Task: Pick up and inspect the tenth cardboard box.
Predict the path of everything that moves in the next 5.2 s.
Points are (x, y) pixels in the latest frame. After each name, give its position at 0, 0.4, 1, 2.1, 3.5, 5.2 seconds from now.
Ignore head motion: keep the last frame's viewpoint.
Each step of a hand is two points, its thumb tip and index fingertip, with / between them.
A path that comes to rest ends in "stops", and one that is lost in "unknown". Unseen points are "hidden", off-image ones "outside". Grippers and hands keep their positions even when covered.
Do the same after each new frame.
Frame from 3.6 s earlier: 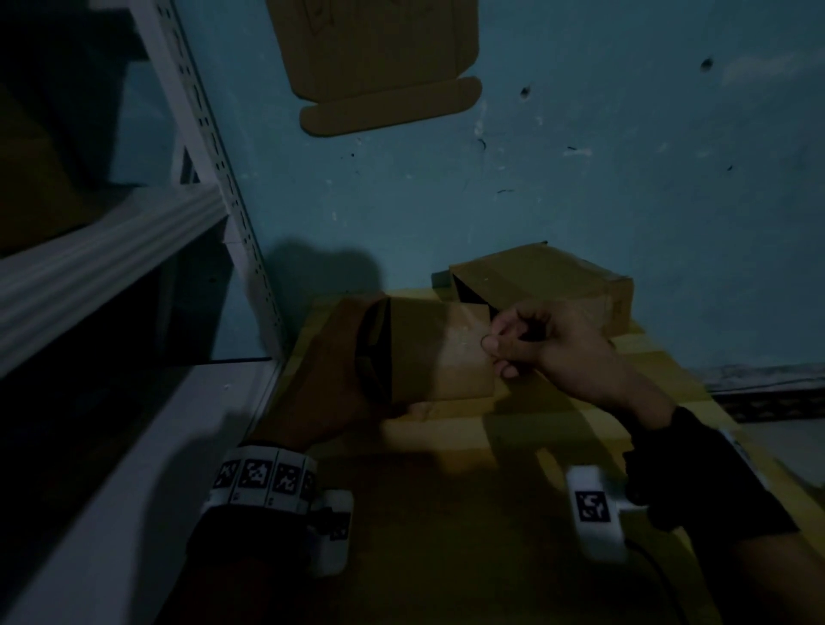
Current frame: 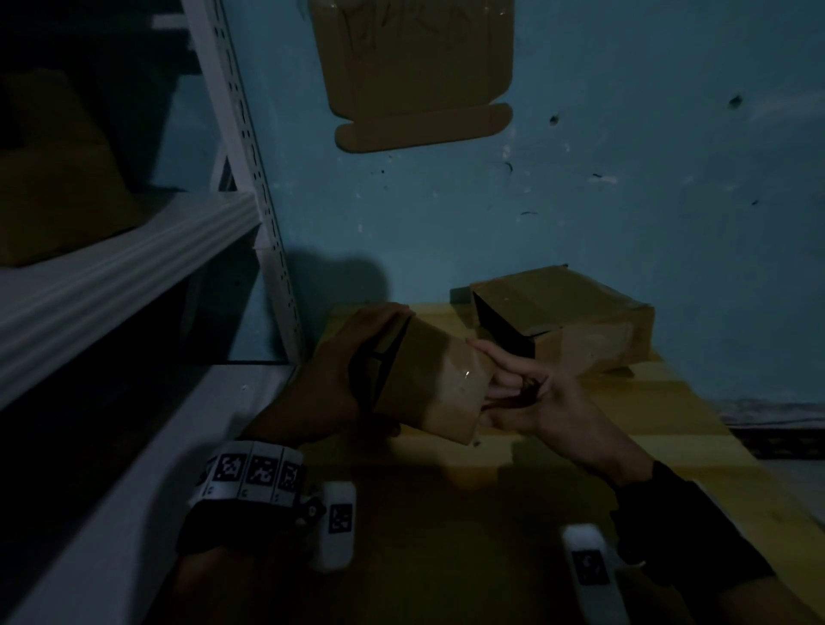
small taped cardboard box: (429, 378) (428, 375) (423, 369) (429, 370) (441, 374) (440, 363)
right hand: (489, 422)/(474, 346) (489, 401)/(475, 343) (473, 420)/(472, 330) (466, 414)/(459, 352) (485, 384)/(475, 350) (489, 355)/(486, 382)

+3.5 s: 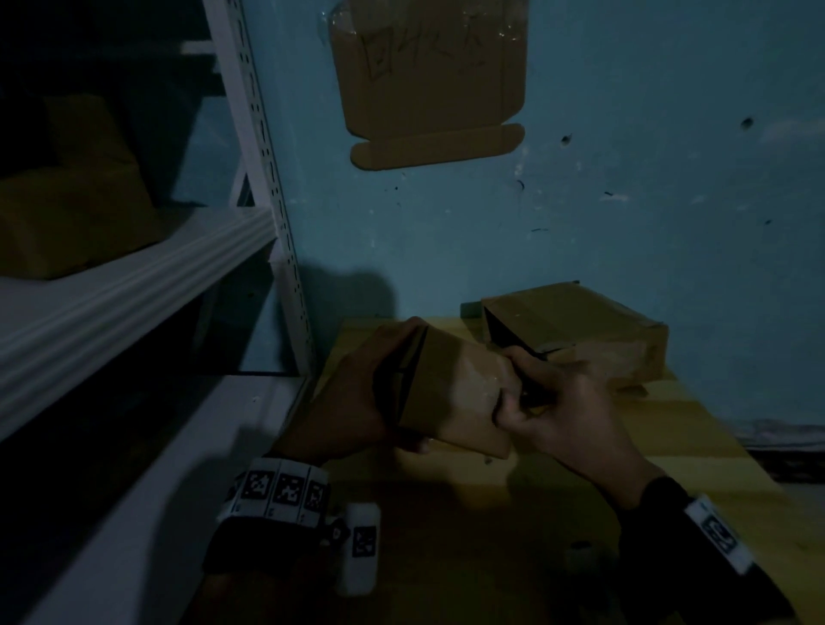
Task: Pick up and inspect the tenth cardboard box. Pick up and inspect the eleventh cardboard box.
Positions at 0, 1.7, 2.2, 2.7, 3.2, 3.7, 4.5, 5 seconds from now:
small taped cardboard box: (455, 390) (453, 380) (454, 380) (446, 385) (437, 371) (424, 362) (467, 348) (466, 377)
left hand: (429, 450)/(421, 326) (429, 415)/(419, 323) (433, 417)/(426, 318) (425, 416)/(411, 325) (417, 421)/(404, 324) (414, 422)/(383, 315) (480, 385)/(439, 236) (470, 445)/(475, 333)
right hand: (499, 401)/(489, 367) (503, 373)/(500, 400) (481, 402)/(501, 413) (501, 389)/(511, 405) (524, 356)/(505, 386) (543, 338)/(530, 376) (507, 352)/(512, 394) (473, 386)/(491, 410)

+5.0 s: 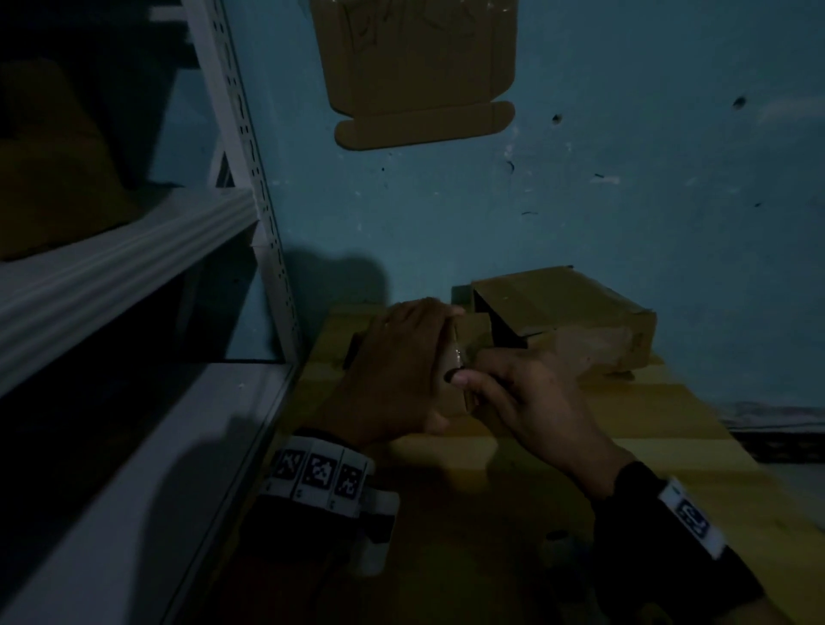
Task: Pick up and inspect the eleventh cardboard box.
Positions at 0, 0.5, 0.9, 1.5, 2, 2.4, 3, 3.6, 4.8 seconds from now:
small taped cardboard box: (451, 361) (458, 380) (450, 377) (446, 376) (441, 379) (432, 374) (432, 370) (443, 380) (411, 393)
strip of clear tape: hidden hidden (480, 359) (490, 368) (502, 364) (544, 337) (539, 347) hidden (531, 380)
left hand: (455, 429)/(461, 316) (440, 444)/(466, 329) (411, 441)/(433, 329) (386, 440)/(410, 326) (377, 441)/(396, 332) (372, 443)/(387, 332) (379, 437)/(385, 326) (389, 444)/(398, 340) (372, 447)/(366, 350)
right hand: (458, 369)/(476, 394) (493, 351)/(499, 385) (494, 340)/(511, 371) (523, 327)/(525, 366) (550, 317)/(542, 353) (590, 295)/(539, 349) (564, 329)/(543, 373) (497, 362)/(513, 410) (560, 339)/(562, 380)

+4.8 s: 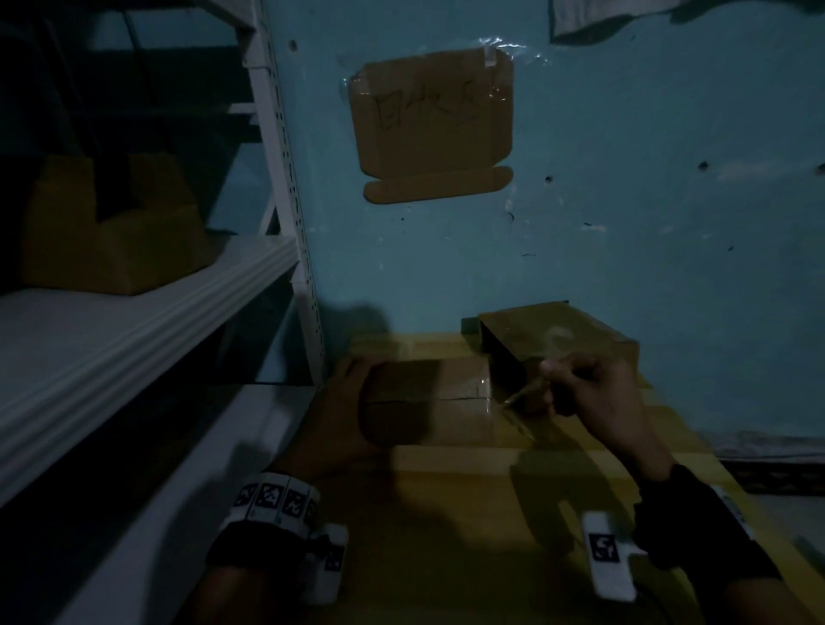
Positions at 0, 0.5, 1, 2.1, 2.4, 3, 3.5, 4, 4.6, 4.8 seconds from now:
small taped cardboard box: (428, 402) (404, 394) (413, 376) (433, 396) (439, 391) (459, 400) (464, 387) (458, 386) (451, 383) (452, 384)
strip of clear tape: (523, 392) (521, 382) (466, 424) (495, 465) (502, 456) stops
left hand: (397, 445)/(393, 367) (385, 434)/(369, 356) (386, 421)/(378, 341) (401, 427)/(403, 345) (401, 432)/(405, 341) (436, 408)/(431, 353) (427, 386)/(425, 344) (417, 379)/(418, 371) (414, 376)/(417, 364) (417, 377)/(415, 371)
right hand: (547, 360)/(549, 393) (528, 372)/(518, 411) (472, 417)/(484, 437) (476, 474)/(499, 437) (487, 457)/(487, 392) (495, 444)/(504, 345) (491, 436)/(505, 344) (485, 437)/(500, 350) (477, 433)/(494, 351) (477, 434)/(496, 350)

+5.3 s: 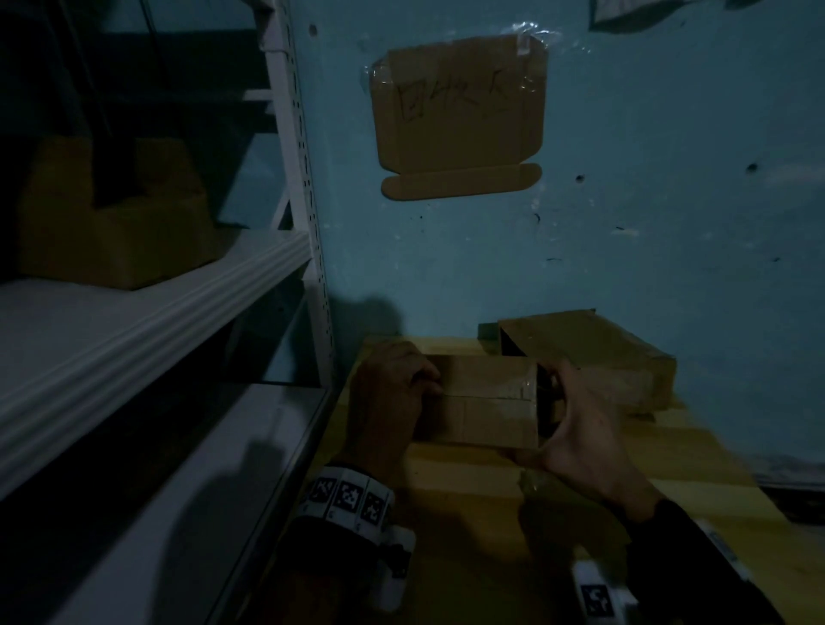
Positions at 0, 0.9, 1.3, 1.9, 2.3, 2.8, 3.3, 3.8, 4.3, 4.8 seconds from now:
left hand: (436, 385)/(434, 384) (436, 384)/(436, 389) (421, 394)/(436, 394) (419, 401)/(446, 382) (453, 390)/(445, 382) (439, 381)/(442, 374) (443, 360)/(420, 374) (452, 372)/(417, 385) (456, 405)/(422, 388) (441, 447)/(427, 384)

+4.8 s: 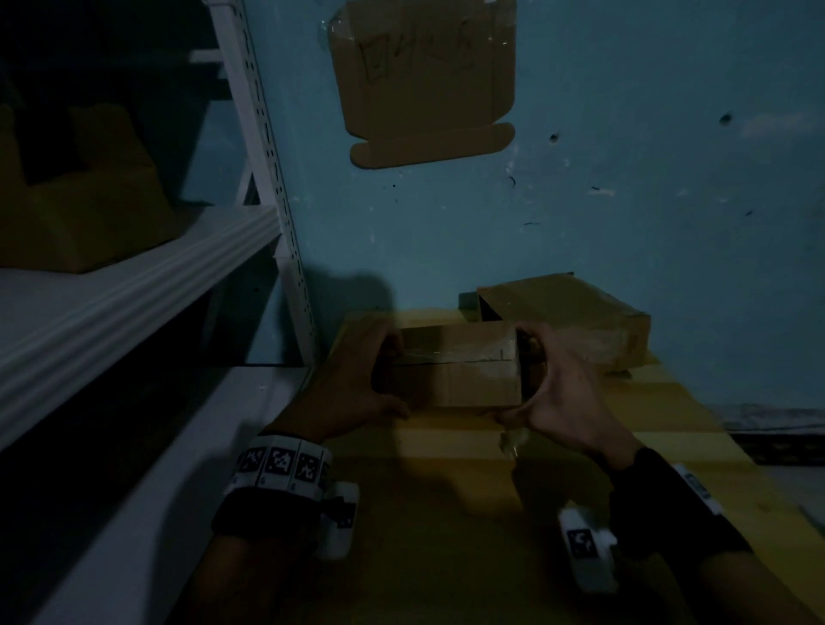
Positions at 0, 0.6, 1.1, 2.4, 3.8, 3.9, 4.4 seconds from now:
small taped cardboard box: (451, 367) (457, 349) (461, 374) (445, 347) (465, 337) (464, 340) (481, 356)
left hand: (418, 414)/(402, 353) (400, 382)/(413, 323) (396, 421)/(397, 386) (391, 308)/(366, 300) (374, 317)/(389, 302) (381, 323)/(389, 294) (407, 340)/(404, 308)
right hand: (489, 424)/(508, 329) (500, 407)/(525, 316) (510, 424)/(516, 326) (483, 410)/(510, 316) (507, 401)/(537, 308) (507, 403)/(532, 314) (524, 410)/(528, 333)

